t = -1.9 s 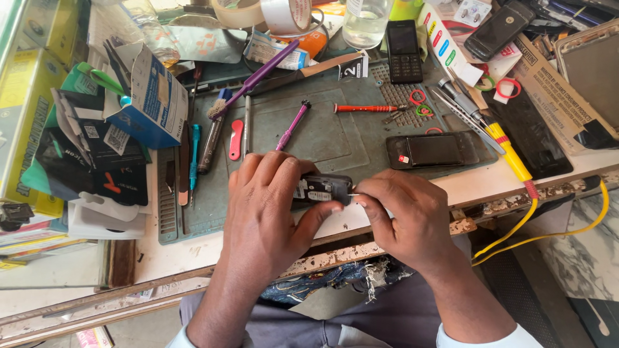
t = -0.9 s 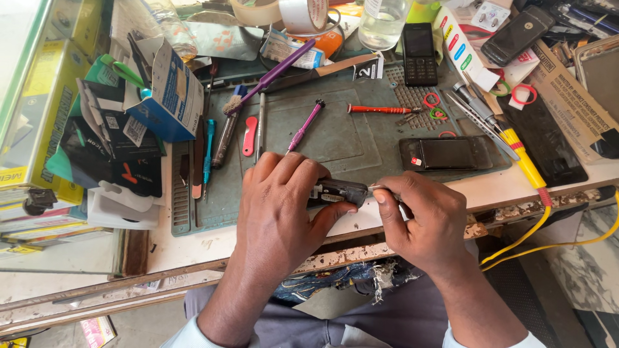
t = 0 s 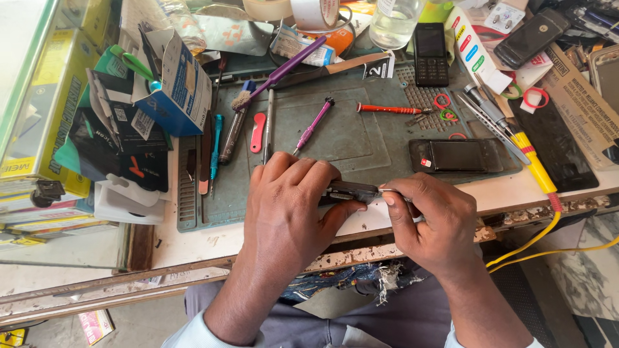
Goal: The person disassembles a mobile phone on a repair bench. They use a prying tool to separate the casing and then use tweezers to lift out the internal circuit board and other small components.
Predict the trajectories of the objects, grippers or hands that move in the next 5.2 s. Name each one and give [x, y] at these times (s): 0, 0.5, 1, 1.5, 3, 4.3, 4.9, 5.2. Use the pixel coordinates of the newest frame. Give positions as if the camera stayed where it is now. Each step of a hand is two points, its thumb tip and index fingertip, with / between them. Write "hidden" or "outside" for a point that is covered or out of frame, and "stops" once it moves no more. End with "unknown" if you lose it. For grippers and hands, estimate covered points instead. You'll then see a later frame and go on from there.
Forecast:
black mobile phone with back cover off: [339, 190] [339, 193] [342, 183] [337, 179] [313, 188] [329, 178] [337, 187] [335, 184]
flat prying blade with taped handle: [408, 203] [396, 200] [412, 198] [414, 195] hidden hidden hidden hidden
left hand: [362, 212]/[334, 185] [360, 213]/[336, 187] [328, 192]/[312, 149] [320, 187]/[310, 170] [323, 195]/[316, 182] [322, 188]/[308, 176] [326, 194]/[311, 183] [322, 192]/[309, 181]
right hand: [384, 191]/[390, 186] [381, 188]/[377, 176] [381, 197]/[391, 174] [376, 199]/[398, 162] [335, 204]/[325, 181] [366, 196]/[356, 170] [377, 193]/[389, 187] [382, 199]/[377, 175]

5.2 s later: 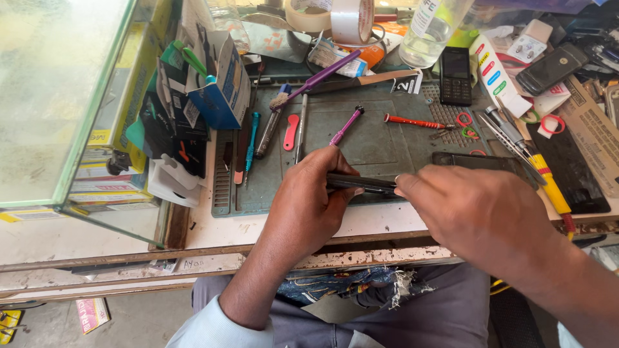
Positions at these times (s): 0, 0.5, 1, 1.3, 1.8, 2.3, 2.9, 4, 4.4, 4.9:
black mobile phone with back cover off: [366, 184] [369, 180] [367, 167] [369, 162] [373, 162] [372, 157] [373, 159] [370, 155] stops
left hand: [352, 191]/[342, 179] [355, 185]/[345, 172] [368, 167]/[348, 146] [378, 176]/[346, 135] [402, 185]/[351, 121] [403, 176]/[353, 115] [401, 177]/[356, 119] [399, 172]/[349, 119] stops
right hand: [409, 201]/[405, 180] [415, 199]/[413, 175] [412, 189]/[411, 176] [415, 197]/[417, 181] [414, 200]/[417, 189] [424, 210]/[429, 187] [414, 204]/[429, 211] [417, 212]/[418, 209] [410, 208]/[418, 209] [407, 204]/[421, 213]

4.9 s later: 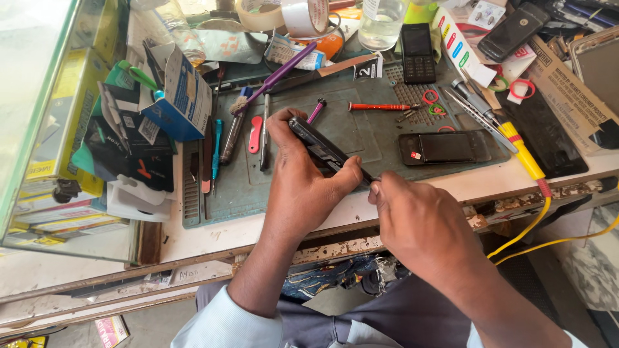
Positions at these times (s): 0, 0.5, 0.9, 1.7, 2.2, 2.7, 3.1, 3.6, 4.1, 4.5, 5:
flat prying blade with taped handle: hidden hidden hidden hidden hidden [394, 180] [375, 159] [341, 147] hidden hidden hidden
left hand: [355, 161]/[302, 118] [357, 162]/[301, 113] [355, 159]/[299, 113] [358, 161]/[295, 110] [362, 170]/[298, 104] [362, 173]/[300, 104] [363, 174]/[302, 106] [371, 176]/[300, 108] [371, 176]/[295, 104] [371, 168]/[300, 103] [370, 177]/[298, 109]
right hand: [373, 191]/[390, 198] [372, 181]/[369, 208] [382, 197]/[385, 189] [378, 180]/[372, 208] [377, 181]/[370, 211] [387, 185]/[388, 175] [361, 166]/[366, 150] [349, 162]/[373, 160] [368, 154]/[360, 147] [342, 159]/[360, 145] [365, 156]/[361, 146]

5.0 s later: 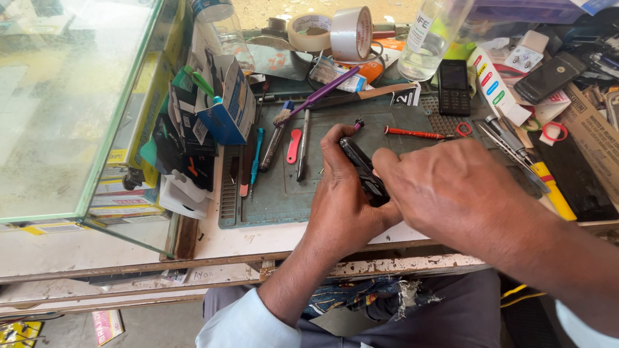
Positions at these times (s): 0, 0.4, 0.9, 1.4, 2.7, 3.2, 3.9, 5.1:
black mobile phone with back cover off: [365, 171] [364, 167] [362, 167] [360, 168] [366, 170] [356, 165] [373, 177] [376, 178]
flat prying blade with taped handle: hidden hidden [434, 212] [414, 201] hidden hidden [434, 193] hidden
left hand: [408, 199]/[344, 127] [403, 185]/[344, 125] [390, 182]/[340, 124] [384, 176]/[336, 124] [396, 187]/[348, 126] [384, 178]/[334, 124] [405, 199]/[347, 116] [408, 200]/[357, 123]
right hand: [405, 179]/[403, 169] [389, 180]/[405, 169] [411, 217]/[420, 206] [405, 205]/[415, 206] [411, 210]/[410, 223] [434, 205]/[414, 212] [413, 193]/[410, 170] [417, 204]/[412, 180]

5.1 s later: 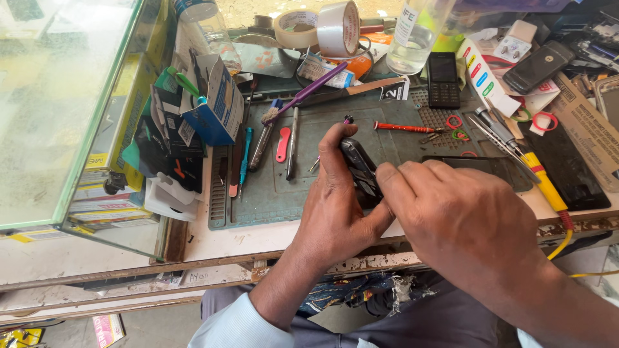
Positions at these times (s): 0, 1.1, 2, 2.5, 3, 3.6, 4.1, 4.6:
flat prying blade with taped handle: hidden hidden [369, 142] hidden hidden [429, 174] [437, 205] [441, 208]
left hand: [396, 195]/[343, 119] [396, 198]/[341, 123] [393, 195]/[347, 122] [393, 199]/[341, 123] [393, 202]/[344, 121] [384, 182]/[326, 113] [383, 188]/[325, 108] [369, 191]/[361, 121]
right hand: [405, 199]/[399, 175] [370, 171]/[382, 160] [374, 160]/[380, 148] [399, 165]/[402, 156] [405, 173]/[411, 161] [411, 171]/[411, 157] [410, 197]/[411, 185] [406, 196]/[407, 175]

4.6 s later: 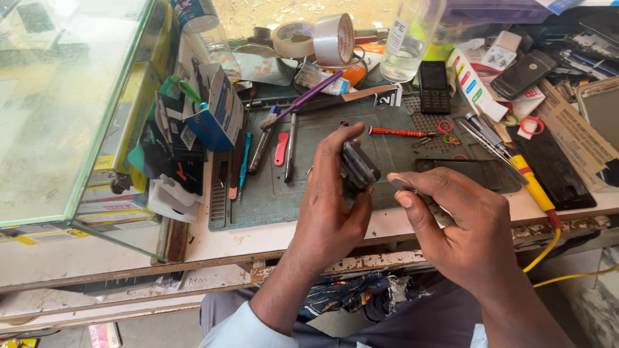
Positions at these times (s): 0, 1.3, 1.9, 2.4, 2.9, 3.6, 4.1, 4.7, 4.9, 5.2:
black mobile phone with back cover off: [359, 166] [378, 176] [381, 182] [362, 172] [353, 167] [341, 164] [340, 164] [342, 162] stops
flat prying blade with taped handle: [430, 205] [406, 187] [400, 198] [499, 116] [485, 120] [462, 128] stops
slim double-ended metal spudger: hidden hidden hidden hidden hidden hidden hidden [486, 194] [471, 191] [429, 178]
left hand: [364, 192]/[355, 125] [380, 198]/[375, 149] [379, 202]/[380, 154] [376, 190]/[361, 142] [373, 182]/[348, 137] [368, 177]/[342, 132] [366, 178]/[339, 135] [371, 178]/[342, 131] stops
right hand: [399, 195]/[399, 175] [411, 207]/[416, 187] [430, 220]/[421, 183] [491, 117]/[495, 107] [435, 111]/[396, 89] unknown

